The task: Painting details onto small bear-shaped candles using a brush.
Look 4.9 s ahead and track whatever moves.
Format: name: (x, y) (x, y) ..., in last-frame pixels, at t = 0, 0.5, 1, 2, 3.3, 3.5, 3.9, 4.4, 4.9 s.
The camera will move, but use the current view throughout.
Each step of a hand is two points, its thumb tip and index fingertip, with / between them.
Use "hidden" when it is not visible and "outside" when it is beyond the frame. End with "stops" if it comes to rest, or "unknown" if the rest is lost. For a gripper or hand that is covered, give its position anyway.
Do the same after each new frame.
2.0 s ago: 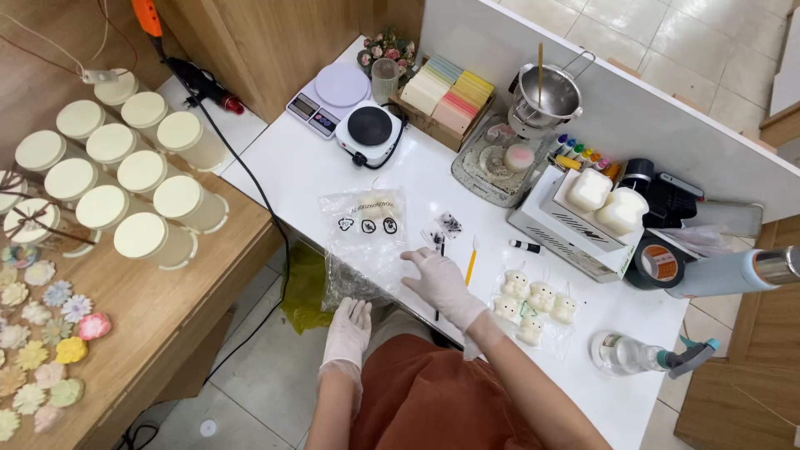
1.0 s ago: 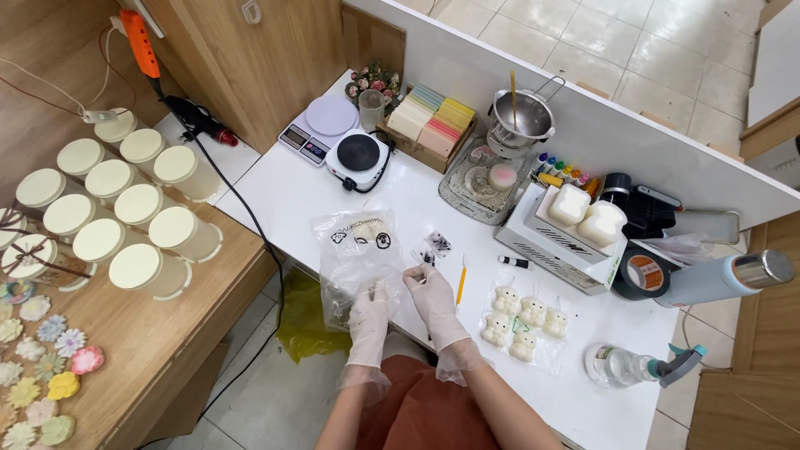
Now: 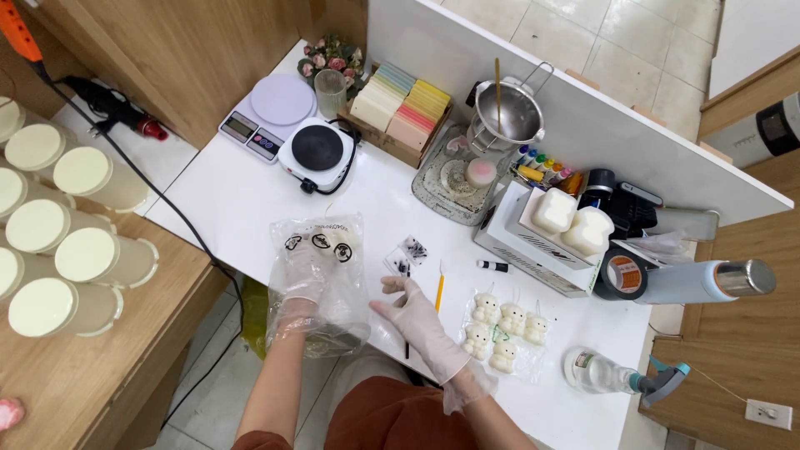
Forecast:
clear plastic bag with printed symbols: (318, 283) (320, 280) (325, 283) (385, 365) stops
white bear-shaped candle: (322, 247) (322, 257) (328, 344) (514, 262) (543, 297) (495, 266) (455, 255) (476, 225) (662, 342)
yellow sculpting tool with white tips: (440, 291) (440, 291) (440, 291) (440, 291) hidden hidden hidden (536, 306) outside
left hand: (331, 256)/(318, 249) (317, 263)/(312, 251) (345, 345)/(324, 324) (573, 322)/(545, 212) (541, 312)/(583, 275) (480, 277)/(522, 244) (434, 266)/(470, 217) (459, 243)/(501, 175) (703, 397)/(706, 279)
right hand: (373, 307)/(386, 283) (345, 262)/(348, 229) (363, 291)/(346, 273) (576, 300)/(549, 254) (621, 276)/(602, 273) (615, 237)/(589, 233) (445, 288)/(451, 283) (553, 314)/(589, 252) outside

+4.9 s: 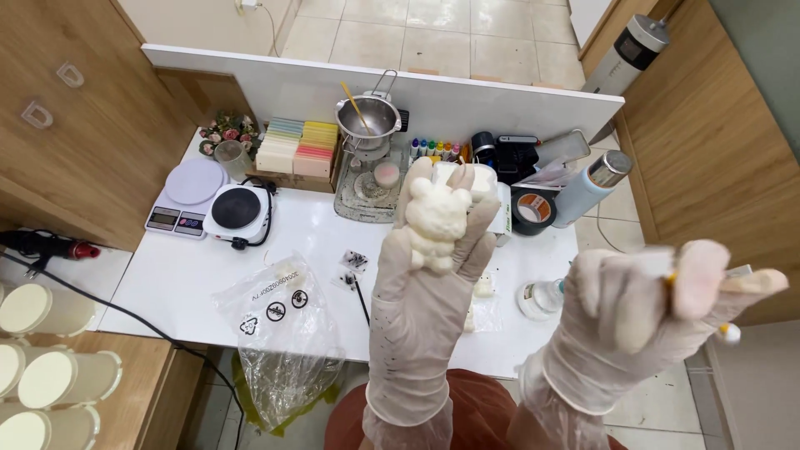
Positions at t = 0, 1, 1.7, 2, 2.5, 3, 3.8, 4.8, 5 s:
white bear-shaped candle: (435, 222) (449, 231) (441, 229) (392, 176) (380, 159) (389, 158) (452, 204) (458, 212) (417, 181)
yellow sculpting tool with white tips: (681, 288) (613, 306) (613, 296) (556, 307) (536, 324) (544, 340) (656, 294) (649, 301) (630, 320)
left hand: (394, 232)/(418, 167) (431, 230)/(443, 168) (408, 234)/(427, 172) (369, 174)/(369, 138) (359, 158)/(353, 126) (359, 156)/(365, 124) (407, 213)/(444, 150) (418, 220)/(447, 154) (369, 183)/(404, 127)
right hand: (770, 298)/(691, 298) (528, 269)/(528, 261) (531, 282)/(528, 269) (469, 292)/(468, 278) (453, 287)/(443, 281) (459, 304)/(462, 291) (580, 244)/(565, 237) (570, 251)/(551, 243) (546, 278)/(526, 271)

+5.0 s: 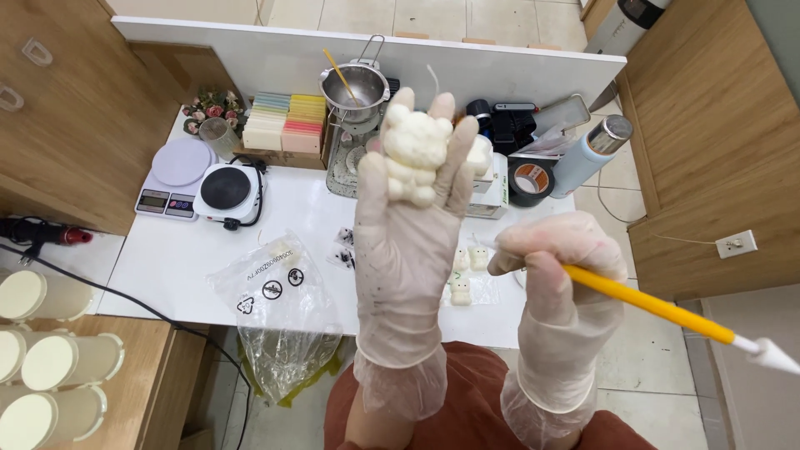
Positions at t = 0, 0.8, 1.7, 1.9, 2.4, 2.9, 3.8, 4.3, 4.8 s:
white bear-shaped candle: (414, 155) (324, 96) (429, 192) (431, 193) (430, 194) (427, 197) (422, 197) (415, 200) (185, 227)
yellow sculpting tool with white tips: (640, 299) (555, 355) (623, 259) (612, 260) (607, 257) (605, 267) (582, 276) (572, 275) (399, 245)
left hand: (362, 158)/(399, 97) (278, 106)/(290, 55) (376, 202)/(420, 130) (379, 205)/(423, 136) (379, 205)/(420, 139) (378, 206)/(413, 141) (372, 207)/(410, 142) (367, 210)/(403, 148) (143, 247)/(160, 196)
right hand: (551, 256)/(531, 249) (462, 293)/(453, 280) (534, 208)/(517, 214) (514, 207)/(497, 214) (510, 207)/(496, 212) (508, 213)/(493, 221) (488, 222)/(479, 225) (480, 225)/(471, 231) (385, 271)/(406, 290)

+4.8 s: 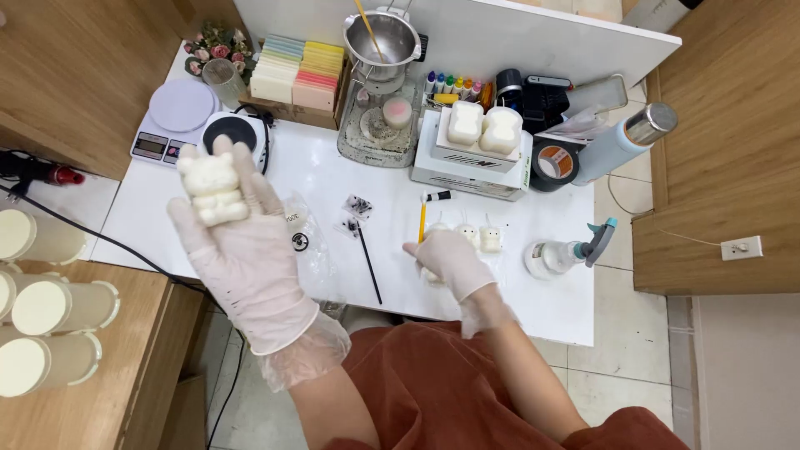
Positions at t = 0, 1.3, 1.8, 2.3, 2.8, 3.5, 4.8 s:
white bear-shaped candle: (212, 188) (225, 183) (308, 162) (429, 144) (469, 154) (545, 206) (576, 236)
yellow sculpting tool with white tips: (422, 222) (400, 243) stops
thin black paintbrush: (370, 265) (370, 233) hidden hidden hidden outside outside
left hand: (169, 207)/(186, 150) (186, 196)/(202, 154) (271, 169)/(291, 128) (386, 145)/(413, 91) (413, 160)/(450, 89) (510, 211)/(536, 133) (565, 257)/(555, 164)
right hand: (405, 248)/(424, 269) (386, 232)/(387, 208) (779, 249)/(777, 218) outside outside (693, 249)/(655, 238) (673, 250)/(660, 270)

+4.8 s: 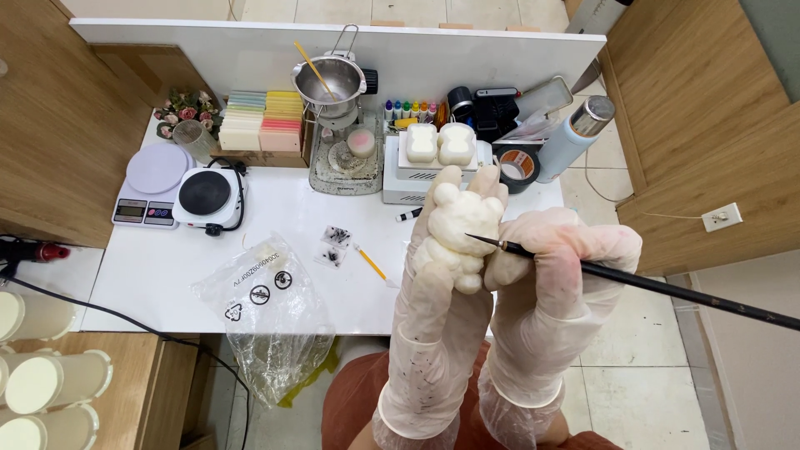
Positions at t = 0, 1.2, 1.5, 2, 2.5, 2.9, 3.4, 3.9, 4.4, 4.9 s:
thin black paintbrush: (638, 281) (635, 278) (634, 276) (633, 275) (616, 247) (631, 245) (620, 254) stops
left hand: (433, 258)/(444, 172) (429, 261)/(449, 174) (434, 254)/(450, 170) (426, 260)/(452, 169) (427, 234)/(444, 170) (445, 227)/(454, 179) (452, 248)/(467, 194) stops
right hand: (553, 233)/(552, 254) (563, 234)/(564, 258) (557, 235)/(559, 253) (555, 232)/(559, 255) (562, 212)/(542, 236) (550, 207)/(557, 228) (547, 220)/(551, 239) stops

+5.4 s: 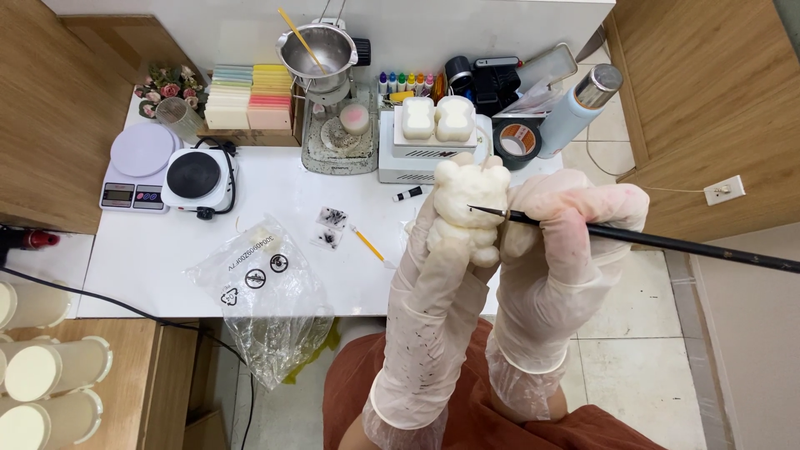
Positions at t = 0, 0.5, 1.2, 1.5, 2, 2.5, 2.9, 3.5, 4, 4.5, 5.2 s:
thin black paintbrush: (638, 238) (637, 245) (639, 245) (637, 245) (636, 247) (636, 247) (637, 246) (642, 247) (647, 247) stops
right hand: (550, 197)/(558, 220) (554, 205)/(563, 224) (548, 207)/(558, 225) (548, 207)/(557, 225) (551, 211)/(559, 227) (551, 208)/(564, 226) (551, 208)/(564, 226) (552, 208)/(565, 225) (554, 210)/(565, 226) (555, 209)/(566, 228) (561, 210)/(573, 229)

